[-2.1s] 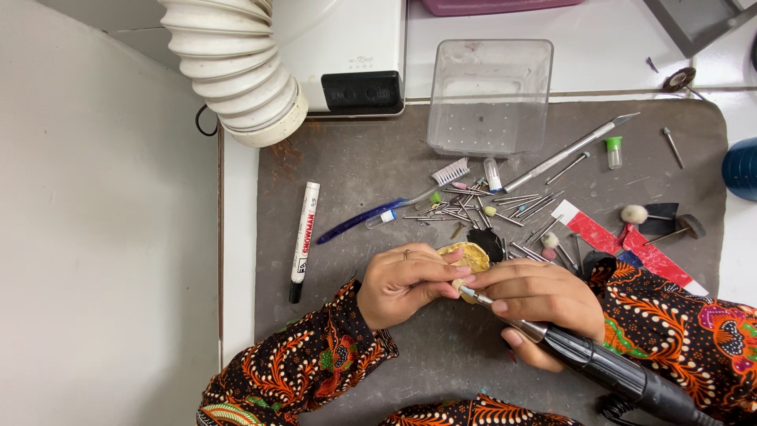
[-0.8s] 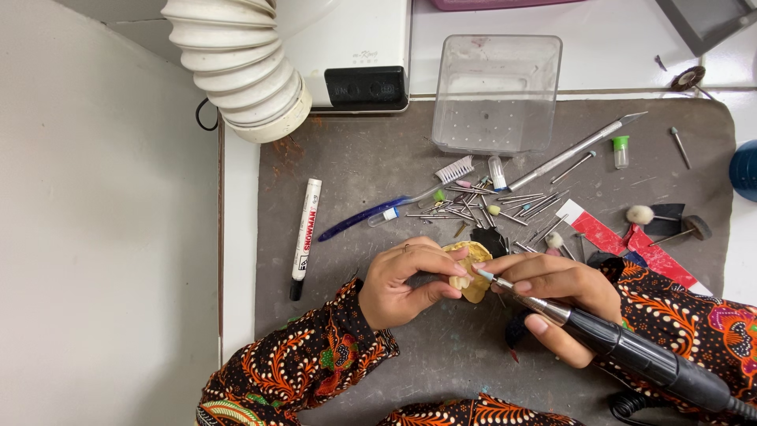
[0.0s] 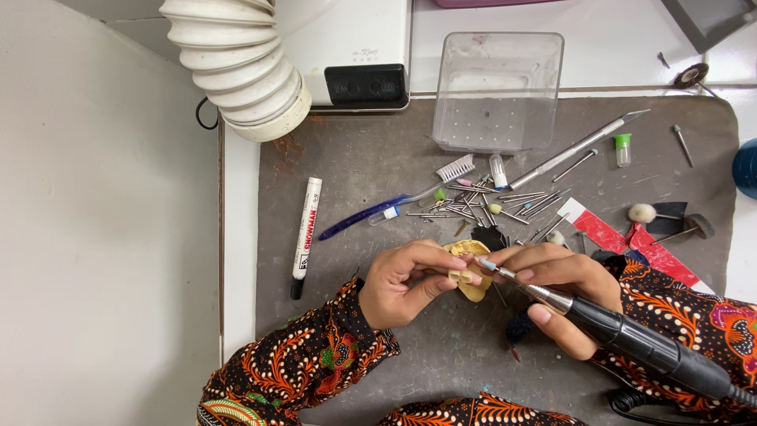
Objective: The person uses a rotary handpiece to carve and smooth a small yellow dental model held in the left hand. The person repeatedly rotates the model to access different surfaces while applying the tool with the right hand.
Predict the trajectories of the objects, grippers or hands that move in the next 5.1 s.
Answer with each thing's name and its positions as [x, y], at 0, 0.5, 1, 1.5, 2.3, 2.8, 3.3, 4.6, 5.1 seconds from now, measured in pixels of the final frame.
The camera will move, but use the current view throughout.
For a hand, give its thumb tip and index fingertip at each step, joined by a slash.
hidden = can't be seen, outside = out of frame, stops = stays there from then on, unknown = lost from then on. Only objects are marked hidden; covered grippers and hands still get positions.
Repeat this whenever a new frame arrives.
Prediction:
black and silver rotary handpiece: [617, 333] [616, 332] [613, 338] [601, 344] [594, 344] stops
small ivory dental tooth piece: [464, 277] [457, 269] [454, 256] [452, 263] [454, 272] stops
left hand: [451, 285]/[459, 263] [449, 279]/[452, 258] [441, 263]/[454, 238] [445, 264]/[455, 253] [453, 274]/[462, 263] stops
right hand: [537, 303]/[530, 278] [536, 303]/[529, 279] [533, 311]/[527, 284] [517, 316]/[513, 290] [512, 314]/[505, 290] stops

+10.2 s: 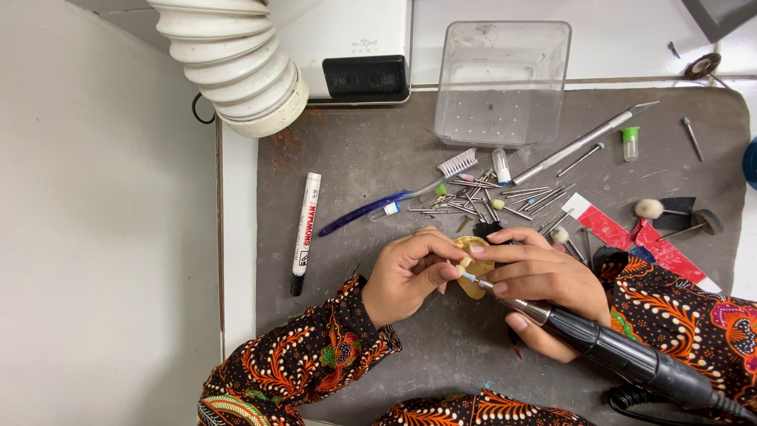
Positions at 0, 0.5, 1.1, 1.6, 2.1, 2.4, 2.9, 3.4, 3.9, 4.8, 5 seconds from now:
black and silver rotary handpiece: [594, 342] [603, 340] [598, 342] [593, 338] [605, 341] [596, 337] [607, 342] [593, 341] [605, 342] stops

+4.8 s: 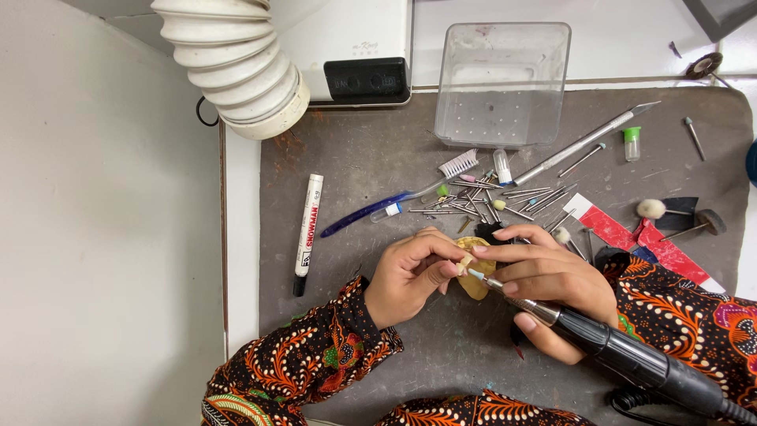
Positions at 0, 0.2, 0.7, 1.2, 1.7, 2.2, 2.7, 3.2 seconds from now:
black and silver rotary handpiece: [604, 341] [609, 340] [600, 346] [589, 348] [594, 350] [626, 299] [619, 304] [617, 299]
small ivory dental tooth piece: [464, 263] [464, 263] [464, 264] [462, 264] [463, 264] [464, 274] [433, 238] [457, 254]
left hand: [453, 267]/[464, 260] [455, 267]/[466, 258] [457, 268]/[469, 257] [457, 267]/[467, 256] [457, 267]/[466, 257] [457, 276]/[468, 264] [434, 247]/[440, 225] [456, 261]/[451, 240]
right hand: [519, 313]/[512, 290] [524, 313]/[516, 289] [517, 310]/[511, 289] [512, 309]/[505, 287] [515, 308]/[510, 286] [546, 265]/[541, 242] [537, 267]/[532, 242] [534, 264]/[528, 240]

